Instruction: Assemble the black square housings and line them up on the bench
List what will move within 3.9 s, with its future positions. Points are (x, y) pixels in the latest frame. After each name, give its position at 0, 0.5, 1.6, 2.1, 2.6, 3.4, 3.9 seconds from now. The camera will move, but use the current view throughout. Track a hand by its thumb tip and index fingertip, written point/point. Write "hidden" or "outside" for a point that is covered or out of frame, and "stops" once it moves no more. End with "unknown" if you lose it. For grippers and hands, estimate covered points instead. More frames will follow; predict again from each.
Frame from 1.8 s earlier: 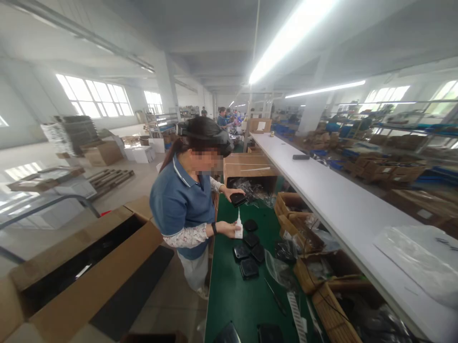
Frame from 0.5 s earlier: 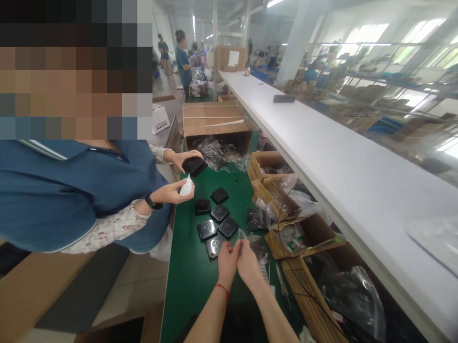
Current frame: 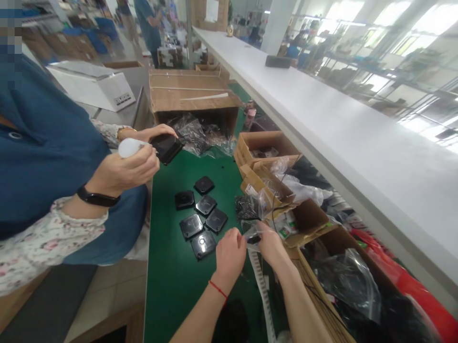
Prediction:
clear plastic zip bag: (252, 236) (251, 243) (249, 247) stops
black square housing: (216, 220) (216, 220) (216, 220) (216, 220) (216, 220) (216, 220) (207, 229)
black square housing: (231, 324) (231, 324) (231, 324) (231, 324) outside hidden hidden
left hand: (240, 239)/(240, 246) (222, 248)/(221, 259) unknown
right hand: (263, 240)/(252, 228) (245, 235)/(246, 227) (198, 277)/(191, 272) (230, 276)/(230, 277) outside (187, 229)/(183, 228) (198, 226)/(195, 223)

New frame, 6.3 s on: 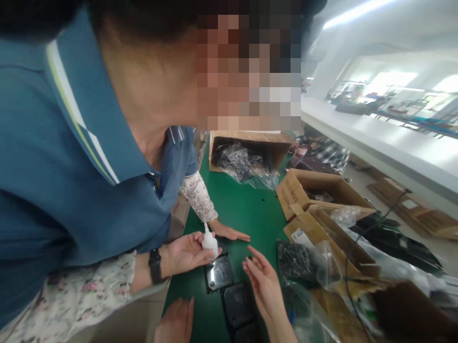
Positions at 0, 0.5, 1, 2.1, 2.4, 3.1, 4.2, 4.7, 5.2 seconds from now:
black square housing: (233, 169) (233, 169) hidden (198, 250) (200, 248) (205, 246) (208, 245) (211, 253) (211, 253)
black square housing: (218, 272) (218, 272) (218, 272) (218, 272) (218, 272) (218, 272) (218, 272) (218, 272) (213, 284)
left hand: (185, 309)/(192, 303) (184, 308)/(191, 300) (188, 305)/(191, 303) (200, 249)/(198, 265) (206, 247)/(199, 261) (207, 246)/(198, 259) (202, 247)/(202, 256) unknown
right hand: (248, 259)/(250, 249) (257, 273)/(256, 264) (241, 267)/(241, 262) (211, 259)/(205, 262) (211, 258)/(206, 263) (213, 258)/(210, 263) (209, 256)/(202, 258) unknown

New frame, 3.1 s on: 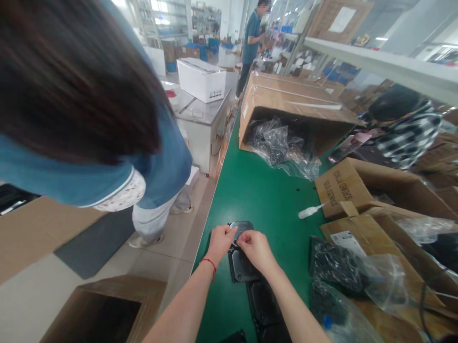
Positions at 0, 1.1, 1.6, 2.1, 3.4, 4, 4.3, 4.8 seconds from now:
right hand: (242, 242)/(239, 246) (238, 239)/(230, 238) unknown

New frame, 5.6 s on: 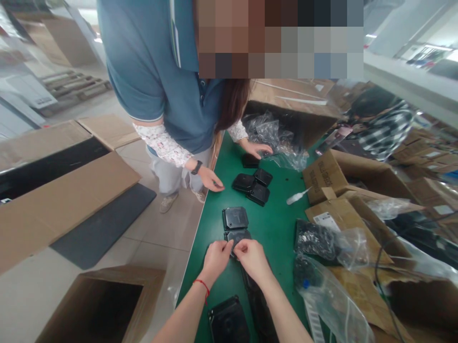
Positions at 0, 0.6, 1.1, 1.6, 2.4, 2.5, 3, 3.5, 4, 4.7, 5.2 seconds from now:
black square housing: (255, 273) (255, 273) (255, 273) (267, 275) (266, 271) (265, 270) (263, 270) (262, 268) stops
left hand: (232, 240)/(225, 256) (233, 241)/(226, 255) (222, 252)/(224, 276) (247, 279)/(239, 298) (257, 270)/(247, 287) stops
right hand: (237, 249)/(235, 254) (241, 250)/(235, 255) (232, 270)/(224, 271) (261, 290)/(258, 289) (268, 284)/(265, 282) (266, 285)/(261, 284) (266, 282)/(261, 282) (263, 283)/(257, 288) (263, 283)/(259, 292) (266, 284)/(260, 290) (264, 283)/(261, 288)

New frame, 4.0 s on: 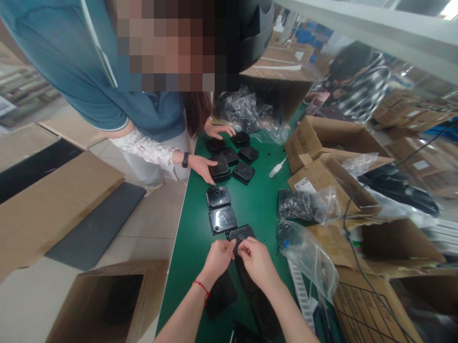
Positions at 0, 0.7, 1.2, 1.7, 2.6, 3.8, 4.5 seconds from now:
black square housing: (247, 276) (247, 276) (247, 276) (247, 276) (247, 276) (258, 266) (257, 265)
left hand: (236, 239)/(232, 258) (236, 239)/(232, 258) (236, 239)/(232, 258) (227, 231)/(232, 257) (270, 277)/(261, 293) (248, 270)/(239, 276) (247, 269)/(240, 277)
right hand: (243, 250)/(239, 258) (246, 251)/(241, 256) (245, 250)/(241, 255) (245, 247)/(243, 250) (266, 282)/(260, 282) (258, 285)/(253, 286) (261, 282)/(254, 289)

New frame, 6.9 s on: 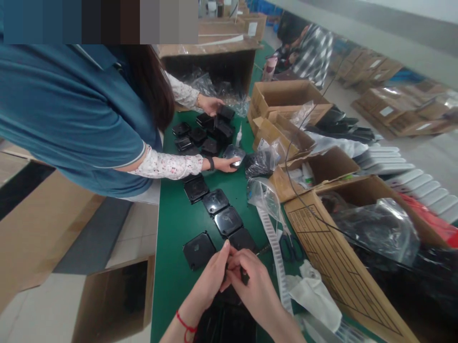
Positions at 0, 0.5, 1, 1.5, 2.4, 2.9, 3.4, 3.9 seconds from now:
left hand: (233, 241)/(242, 266) (232, 253)/(227, 262) (245, 257)/(238, 247) (247, 260)/(243, 248) stops
right hand: (233, 270)/(230, 275) (254, 262)/(251, 259) (259, 249)/(257, 249) (259, 247)/(255, 247) (259, 246)/(255, 249) (260, 246)/(258, 249) (258, 246)/(257, 250) (258, 250)/(254, 253)

